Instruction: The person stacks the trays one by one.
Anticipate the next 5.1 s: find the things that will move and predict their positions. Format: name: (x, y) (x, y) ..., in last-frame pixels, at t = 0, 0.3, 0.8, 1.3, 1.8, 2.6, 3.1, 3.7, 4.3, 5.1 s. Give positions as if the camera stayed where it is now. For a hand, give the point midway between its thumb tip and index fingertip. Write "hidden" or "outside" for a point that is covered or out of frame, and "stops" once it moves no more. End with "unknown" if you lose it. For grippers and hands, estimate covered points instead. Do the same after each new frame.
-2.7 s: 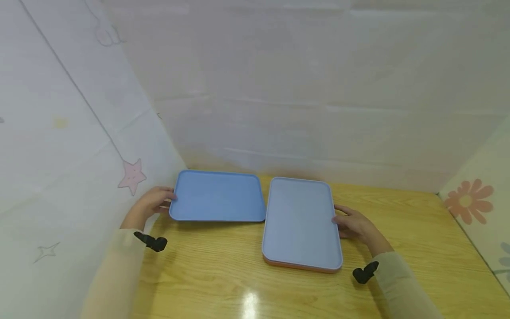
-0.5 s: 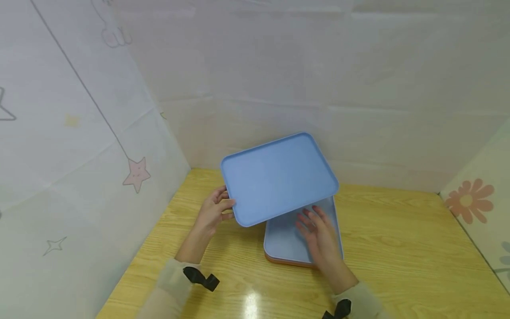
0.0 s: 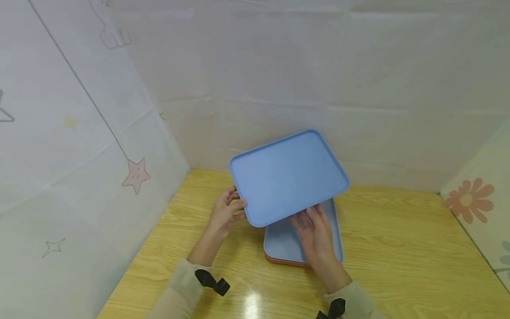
blue plastic tray: (288, 177) (292, 176) (295, 177) (297, 179) (295, 188) (296, 215) (297, 222) (300, 220) (301, 214) (304, 215)
left hand: (238, 194) (242, 195) (247, 198) (250, 202) (238, 195) (246, 197) (254, 203) (257, 201) (260, 198) (265, 198)
right hand: (303, 204) (307, 202) (311, 202) (315, 202) (320, 204) (326, 210) (327, 213) (329, 210) (329, 205) (329, 206)

